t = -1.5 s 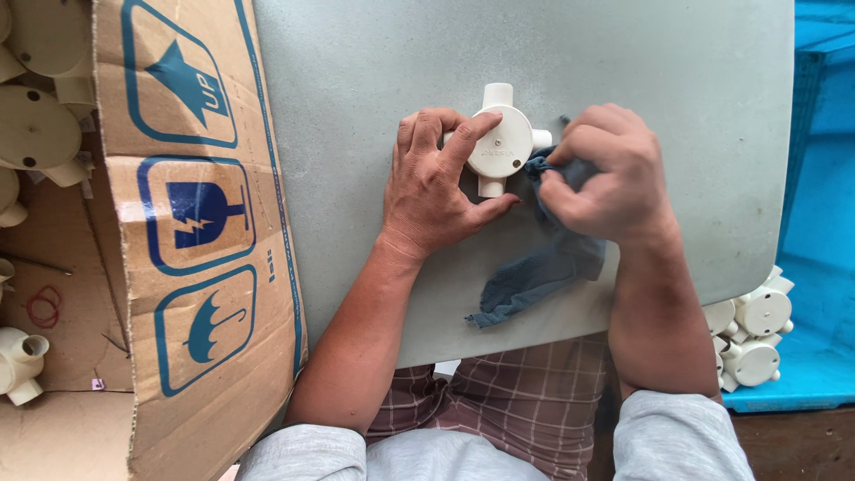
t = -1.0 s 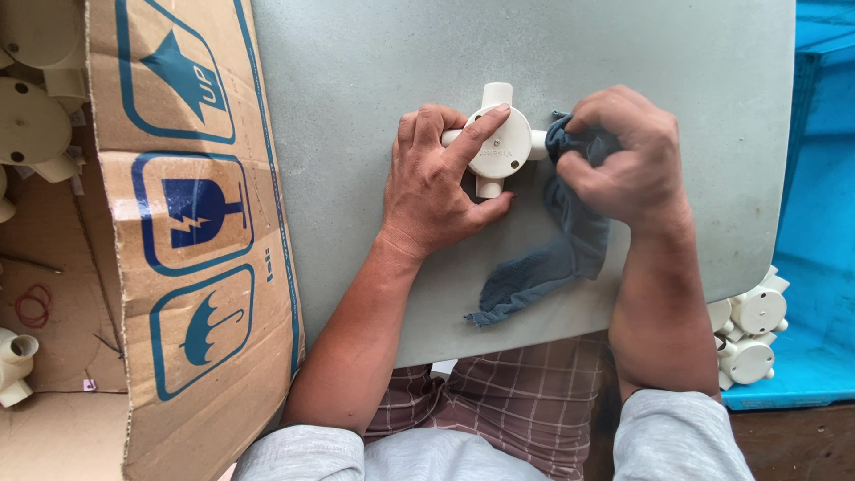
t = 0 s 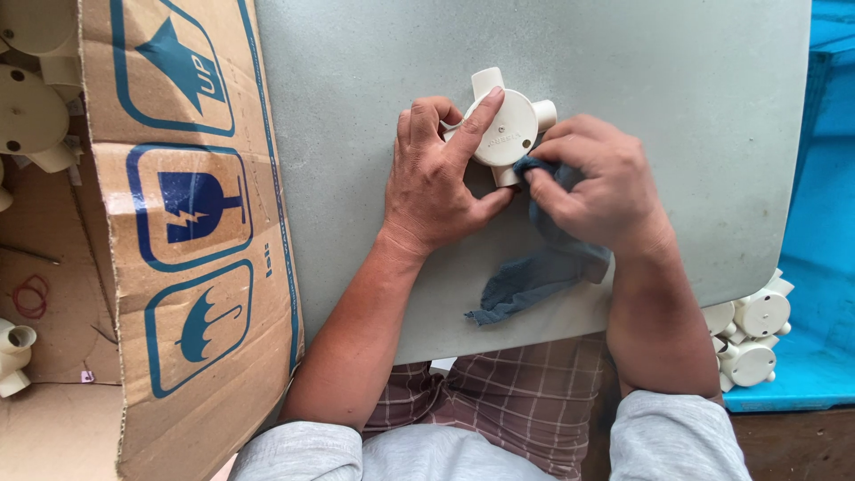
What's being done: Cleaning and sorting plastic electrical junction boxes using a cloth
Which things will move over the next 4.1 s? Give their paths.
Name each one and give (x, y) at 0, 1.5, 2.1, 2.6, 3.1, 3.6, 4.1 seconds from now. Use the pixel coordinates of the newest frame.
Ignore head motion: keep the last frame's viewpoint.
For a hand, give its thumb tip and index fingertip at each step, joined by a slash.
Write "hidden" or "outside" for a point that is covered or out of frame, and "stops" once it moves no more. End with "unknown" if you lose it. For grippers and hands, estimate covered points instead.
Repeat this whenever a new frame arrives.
white four-way plastic junction box: (500, 127) (491, 136) (500, 132) (497, 127) (494, 129) (488, 138) (479, 144)
left hand: (508, 182)/(495, 91) (492, 189)/(507, 113) (500, 185)/(504, 106) (509, 193)/(497, 99) (520, 189)/(492, 100) (480, 171)/(479, 117) (489, 182)/(483, 109)
right hand: (532, 169)/(532, 155) (527, 178)/(522, 171) (559, 146)/(558, 139) (543, 171)/(541, 166) (526, 166)/(530, 160) (510, 187)/(516, 193) (533, 173)/(549, 156)

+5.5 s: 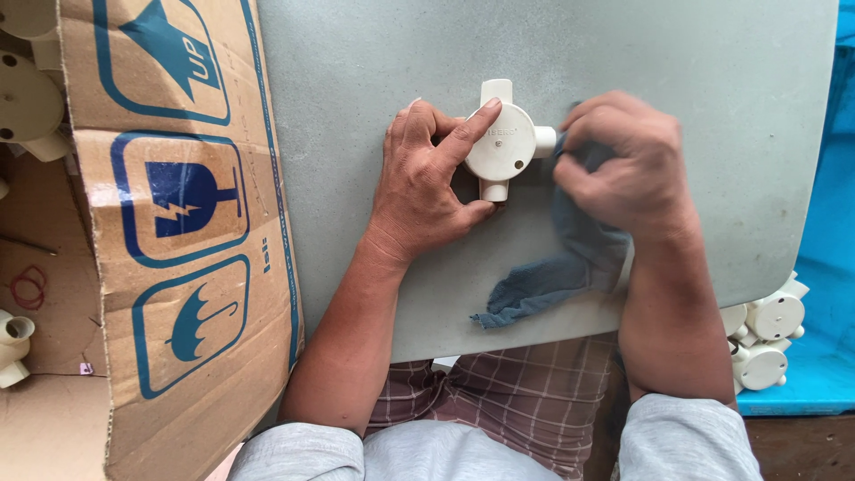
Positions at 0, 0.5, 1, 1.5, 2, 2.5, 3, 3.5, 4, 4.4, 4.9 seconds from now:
white four-way plastic junction box: (498, 140) (492, 126) (495, 123) (496, 125) (495, 124) (488, 134) (484, 150) (483, 151) (482, 154) (490, 148) (481, 147)
blue cloth rag: (585, 238) (560, 255) (562, 262) (548, 267) (549, 270) (558, 265) (567, 257) (565, 257) (562, 252) (580, 240) (549, 255)
left hand: (487, 195)/(494, 104) (507, 175)/(477, 89) (494, 185)/(478, 89) (496, 177)/(479, 91) (493, 174)/(479, 90) (486, 182)/(469, 104) (492, 203)/(480, 125) (480, 210)/(481, 129) (483, 220)/(479, 134) (516, 215)/(475, 127) (531, 205)/(463, 105)
right hand: (567, 152)/(569, 150) (526, 178)/(533, 176) (538, 203)/(523, 203) (508, 187)/(496, 181) (506, 186)/(495, 184) (521, 181)/(508, 184) (524, 177)/(530, 166) (517, 182)/(526, 163) (520, 181)/(530, 167) (554, 158)/(558, 134) (535, 155)/(538, 137)

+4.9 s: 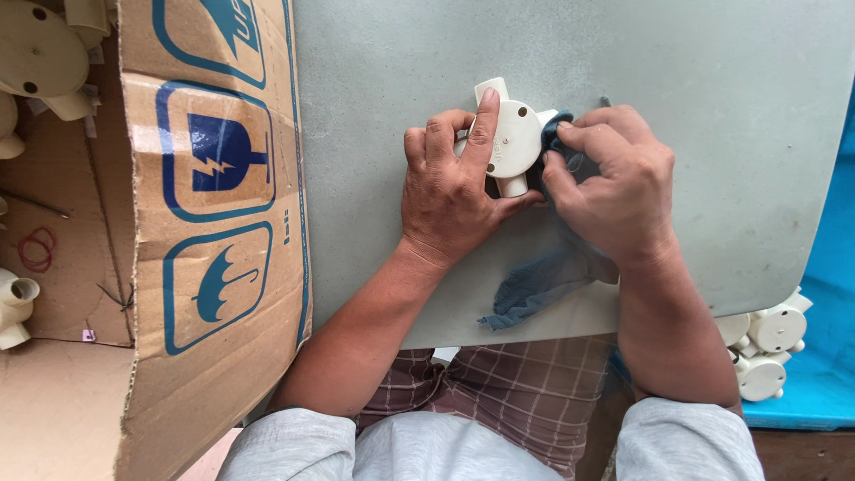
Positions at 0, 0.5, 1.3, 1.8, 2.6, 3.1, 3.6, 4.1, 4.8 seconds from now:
white four-way plastic junction box: (505, 138) (506, 140) (540, 141) (519, 153) (534, 158) (525, 148) (528, 154) stops
blue cloth rag: (564, 250) (552, 265) (560, 228) (562, 225) (558, 245) (556, 248) (556, 253) (561, 240) (554, 254)
left hand: (550, 199)/(489, 95) (528, 176)/(489, 93) (539, 177)/(523, 131) (531, 191)/(502, 94) (538, 232)/(524, 108) (537, 218)/(513, 110) (527, 197)/(531, 130) (529, 208)/(511, 120) (528, 223)/(534, 116)
right hand: (556, 150)/(561, 132) (540, 186)/(529, 185) (582, 148)/(578, 145) (559, 130)/(554, 128) (556, 170)/(569, 161) (544, 182)/(545, 155) (548, 164)/(552, 158) (555, 153)/(559, 144) (540, 181)/(552, 180)

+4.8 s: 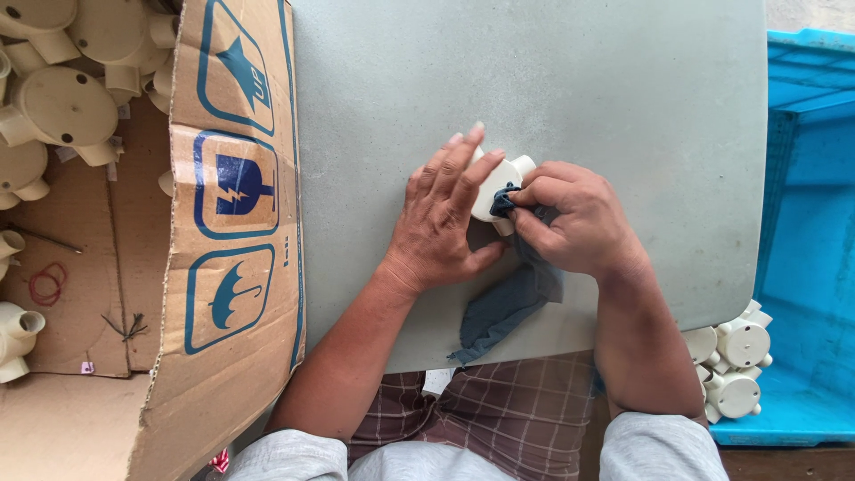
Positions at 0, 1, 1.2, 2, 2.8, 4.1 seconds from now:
white four-way plastic junction box: (496, 188) (494, 188) (493, 185) (512, 138) (508, 140) (505, 141)
blue cloth rag: (526, 274) (528, 271) (515, 289) (529, 245) (525, 240) (534, 238)
left hand: (503, 248)/(499, 155) (514, 239)/(483, 163) (495, 221)/(474, 160) (510, 199)/(509, 107) (498, 189)/(511, 105) (505, 198)/(509, 109)
right hand: (510, 210)/(520, 208) (517, 182)/(522, 184) (489, 233)/(507, 238) (532, 157)/(537, 144) (508, 161)/(525, 158) (521, 149)/(541, 153)

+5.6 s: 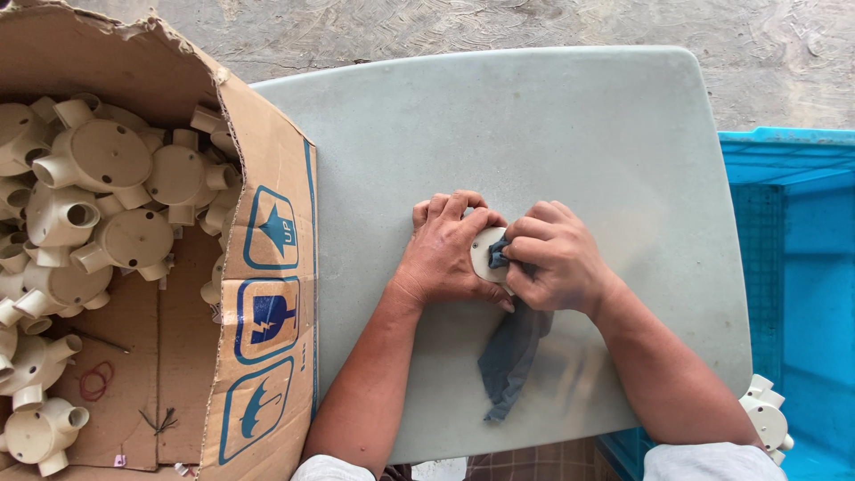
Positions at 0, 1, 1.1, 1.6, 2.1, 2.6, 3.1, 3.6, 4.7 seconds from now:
white four-way plastic junction box: (496, 254) (492, 246) (491, 240) (492, 239) (490, 238) (489, 242) (495, 244) (480, 231) (531, 440)
blue cloth rag: (518, 331) (510, 331) (508, 339) (510, 333) (512, 325) (513, 320) (519, 319) (523, 321) (550, 273)
left hand: (507, 305)/(500, 230) (497, 289)/(494, 225) (489, 279)/(487, 219) (490, 280)/(489, 220) (493, 279)/(487, 220) (493, 283)/(500, 218) (494, 281)/(499, 219) (483, 273)/(485, 197) outside/(472, 377)
right hand: (508, 261)/(515, 264) (503, 273)/(519, 278) (498, 299)/(508, 295) (490, 265)/(512, 273) (488, 256)/(503, 258) (494, 246)/(501, 240) (513, 230)/(525, 234) (510, 283)/(514, 191) (553, 442)/(596, 395)

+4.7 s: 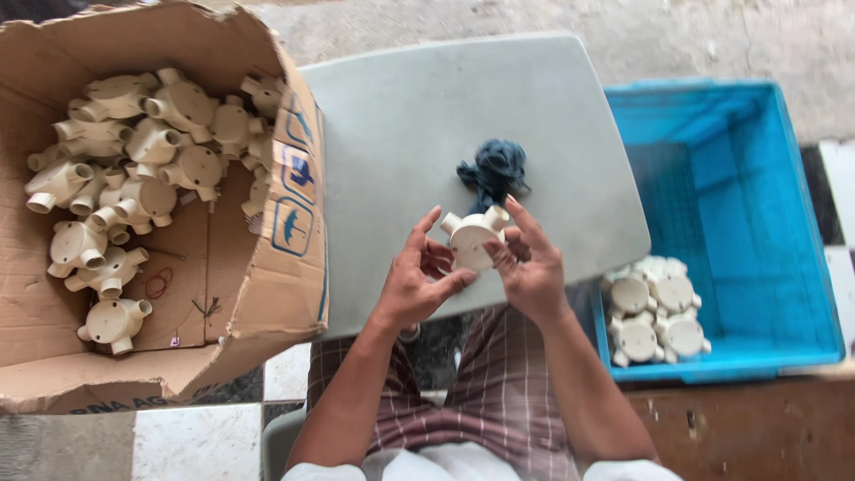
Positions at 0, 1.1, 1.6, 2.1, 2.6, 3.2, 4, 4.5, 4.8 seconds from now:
white four-way plastic junction box: (476, 243) (759, 315) (780, 325) (742, 334) (698, 330) (730, 324) hidden hidden hidden
left hand: (473, 277)/(435, 212) (709, 343)/(761, 278) (764, 329)/(772, 301) (727, 305)/(716, 314) (730, 322)/(687, 314) (735, 329)/(710, 316) (615, 298)/(619, 278) (257, 341)/(243, 311) (88, 316)/(65, 288)
right hand: (490, 244)/(512, 206) (784, 322)/(815, 302) (797, 326)/(813, 311) (750, 331)/(747, 319) (696, 334)/(696, 322) (745, 344)/(750, 333) (649, 317)/(668, 269) (302, 313)/(275, 267) (157, 285)/(110, 251)

